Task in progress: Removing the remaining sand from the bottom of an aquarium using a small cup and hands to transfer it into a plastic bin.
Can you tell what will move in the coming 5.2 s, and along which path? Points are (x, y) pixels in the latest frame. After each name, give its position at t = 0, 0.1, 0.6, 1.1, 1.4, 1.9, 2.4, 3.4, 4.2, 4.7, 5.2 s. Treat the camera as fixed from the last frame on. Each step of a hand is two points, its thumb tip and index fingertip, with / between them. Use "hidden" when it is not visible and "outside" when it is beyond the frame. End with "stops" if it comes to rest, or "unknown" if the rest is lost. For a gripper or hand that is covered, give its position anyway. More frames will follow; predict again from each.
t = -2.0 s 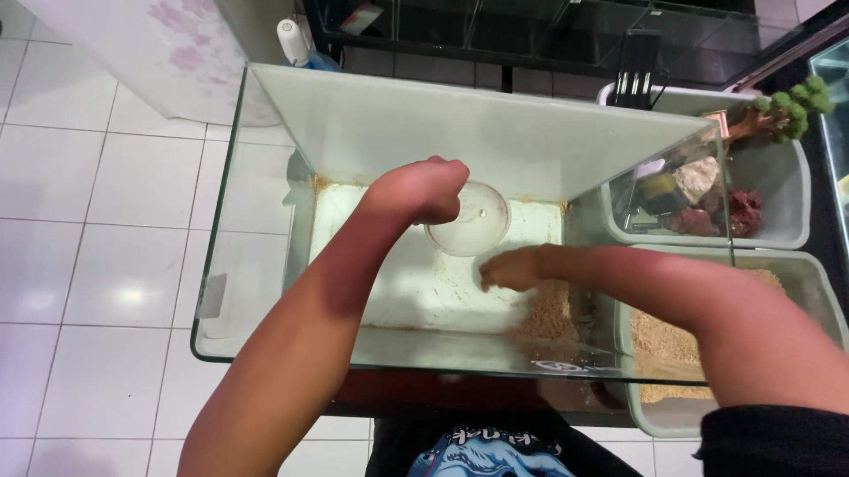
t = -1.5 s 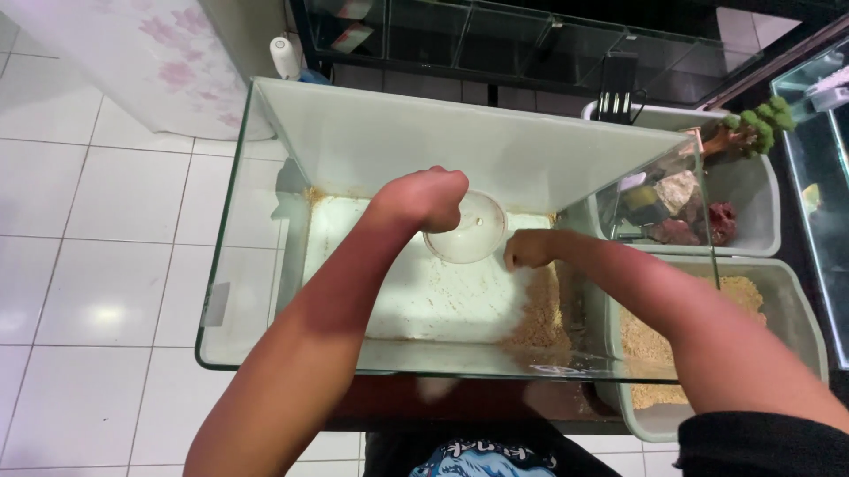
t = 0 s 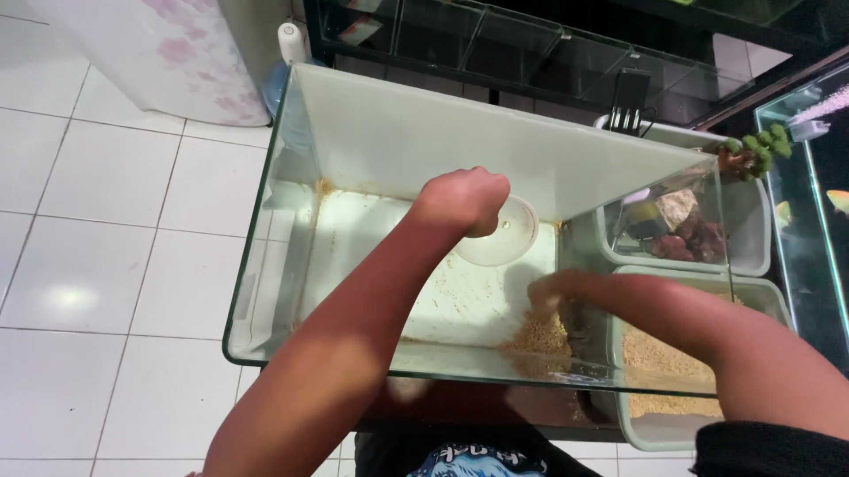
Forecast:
small clear plastic cup: (500, 231) (502, 229) (499, 230) (499, 230) (498, 230) (498, 229) (498, 229) (505, 238) (540, 269) (517, 309) (524, 301)
left hand: (478, 211)/(486, 212) (482, 213)/(488, 212) (481, 214)/(486, 210) (476, 212)/(484, 212) (472, 210)/(479, 212) (474, 206)/(480, 207) (476, 207)/(482, 208) (477, 222)/(478, 229) (471, 234)/(458, 222) (436, 205)/(423, 207) (439, 207)/(438, 206)
right hand: (546, 309)/(555, 306) (551, 273)/(556, 272) (545, 235)/(548, 234) (551, 235)/(553, 240) (551, 234)/(552, 235) (540, 277)/(545, 274) (542, 271)/(549, 265) (545, 250)/(531, 239) (553, 257)/(519, 243) (505, 320)/(479, 335) (521, 310)/(483, 301)

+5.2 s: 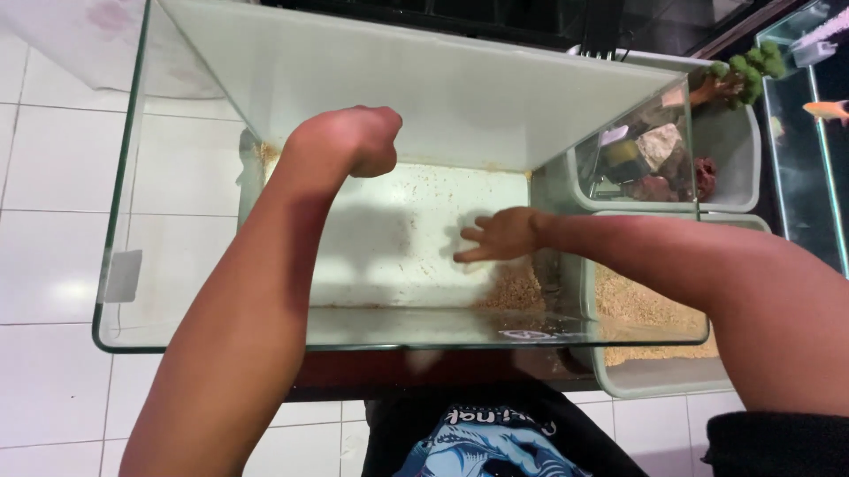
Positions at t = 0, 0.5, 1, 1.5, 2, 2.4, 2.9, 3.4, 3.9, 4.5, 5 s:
small clear plastic cup: (494, 252) (509, 277) (516, 289) (521, 283) (497, 230) (599, 167) (797, 260) (749, 282) (835, 216) (492, 248) (497, 275)
left hand: (372, 150)/(378, 152) (397, 152)/(398, 147) (398, 165)/(398, 157) (393, 165)/(397, 159) (454, 192)/(431, 204) (591, 143)/(550, 165) (764, 221)/(730, 212) (691, 230)/(677, 222) (820, 203)/(836, 180) (436, 158)/(433, 134) (458, 172)/(453, 155)
right hand: (491, 262)/(450, 256) (535, 269)/(484, 274) (547, 273)/(517, 287) (542, 287)/(487, 279) (527, 209)/(474, 196) (645, 163)/(605, 124) (827, 280)/(821, 226) (761, 289)/(747, 263) outside (502, 231)/(460, 241) (492, 281)/(451, 278)

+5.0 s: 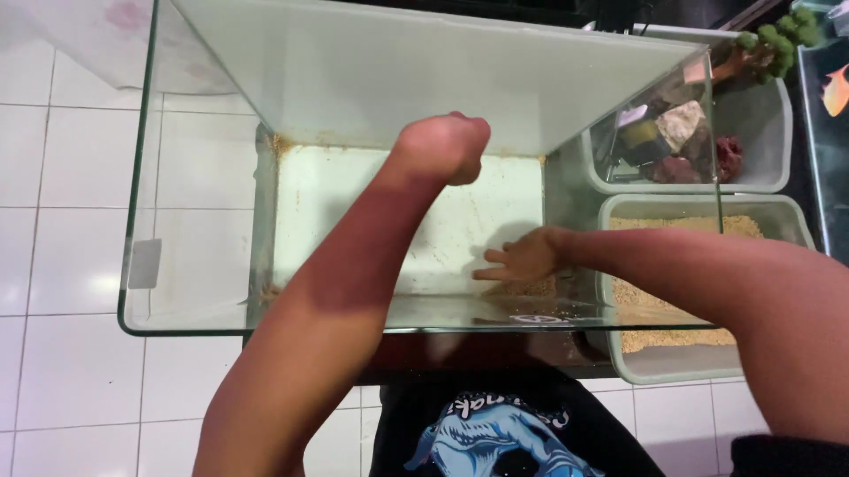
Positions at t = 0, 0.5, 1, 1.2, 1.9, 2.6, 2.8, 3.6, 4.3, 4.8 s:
small clear plastic cup: (515, 269) (511, 240) (527, 267) (505, 248) (526, 244) (535, 267) (535, 270) (533, 197) (753, 254) (833, 242)
left hand: (475, 166)/(469, 149) (491, 186)/(484, 173) (492, 183)/(486, 169) (495, 184)/(489, 172) (490, 183)/(488, 176) (484, 178)/(485, 173) (489, 178)/(488, 170) (524, 166)/(532, 136) (767, 211)/(753, 200) (825, 238)/(839, 204)
right hand: (510, 275)/(468, 272) (509, 237)/(473, 243) (538, 254)/(497, 262) (518, 242)/(477, 237) (532, 239)/(489, 240) (538, 256)/(501, 260) (548, 271)/(520, 256) (552, 177)/(529, 174) (796, 252)/(784, 213) outside

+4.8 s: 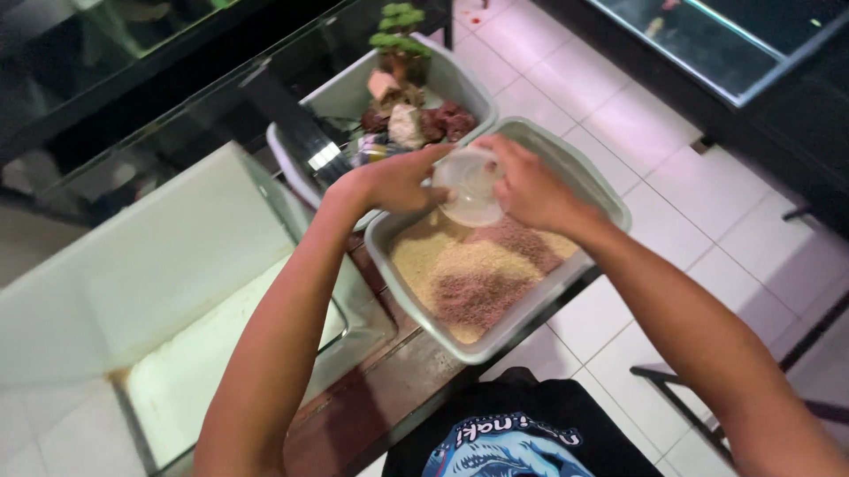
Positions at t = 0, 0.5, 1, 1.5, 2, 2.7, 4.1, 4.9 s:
small clear plastic cup: (470, 187) (217, 283) (162, 345) (179, 331) (185, 325) (182, 321) (167, 320) (433, 210)
left hand: (444, 197)/(453, 157) (188, 271)/(224, 261) (136, 340)/(145, 331) (145, 322)/(162, 302) (152, 320)/(168, 302) (147, 314)/(169, 299) (113, 334)/(157, 301) (412, 196)/(414, 191)
right hand: (502, 190)/(472, 148) (225, 290)/(188, 247) (338, 294)/(341, 290) (406, 329)/(402, 316) (369, 345)/(369, 351) (388, 344)/(393, 343) (235, 299)/(255, 300) (481, 197)/(481, 200)

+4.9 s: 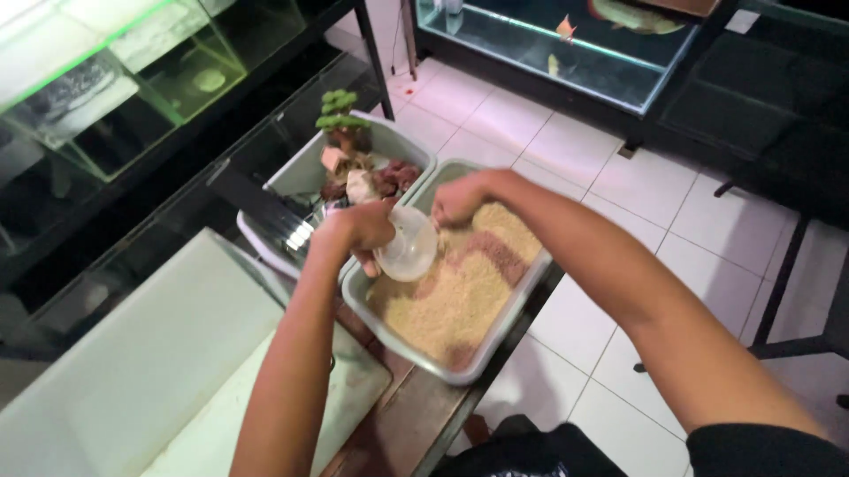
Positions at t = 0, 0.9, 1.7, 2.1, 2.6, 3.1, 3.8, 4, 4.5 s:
small clear plastic cup: (405, 244) (254, 244) outside outside outside outside outside outside outside
left hand: (384, 235)/(385, 233) (211, 261)/(237, 239) outside outside outside outside outside outside outside
right hand: (444, 225)/(445, 228) (319, 248)/(315, 254) outside outside outside outside outside outside outside

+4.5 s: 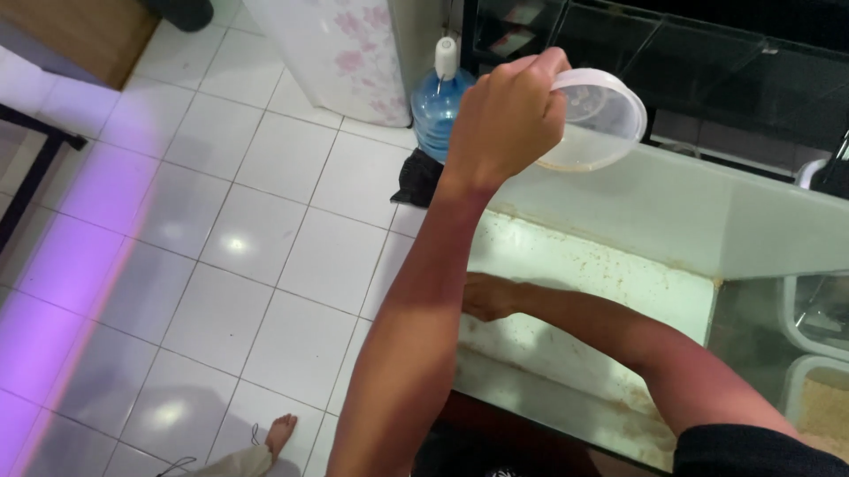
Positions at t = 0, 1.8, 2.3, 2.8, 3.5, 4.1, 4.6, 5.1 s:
small clear plastic cup: (592, 121) (564, 197) (575, 203) (570, 210) (568, 213) (572, 211) (571, 212) (636, 273)
left hand: (542, 99)/(552, 102) (553, 177)/(531, 177) (562, 184)/(542, 183) (557, 194)/(538, 194) (557, 197)/(537, 195) (556, 197)/(538, 197) (559, 201)/(539, 198) (621, 245)/(620, 249)
right hand: (454, 312)/(436, 307) (613, 341)/(602, 339) (615, 341)/(603, 316) (640, 295)/(633, 279) (696, 388)/(696, 376) (657, 399)/(651, 396) (694, 400)/(685, 397) (667, 394)/(664, 406)

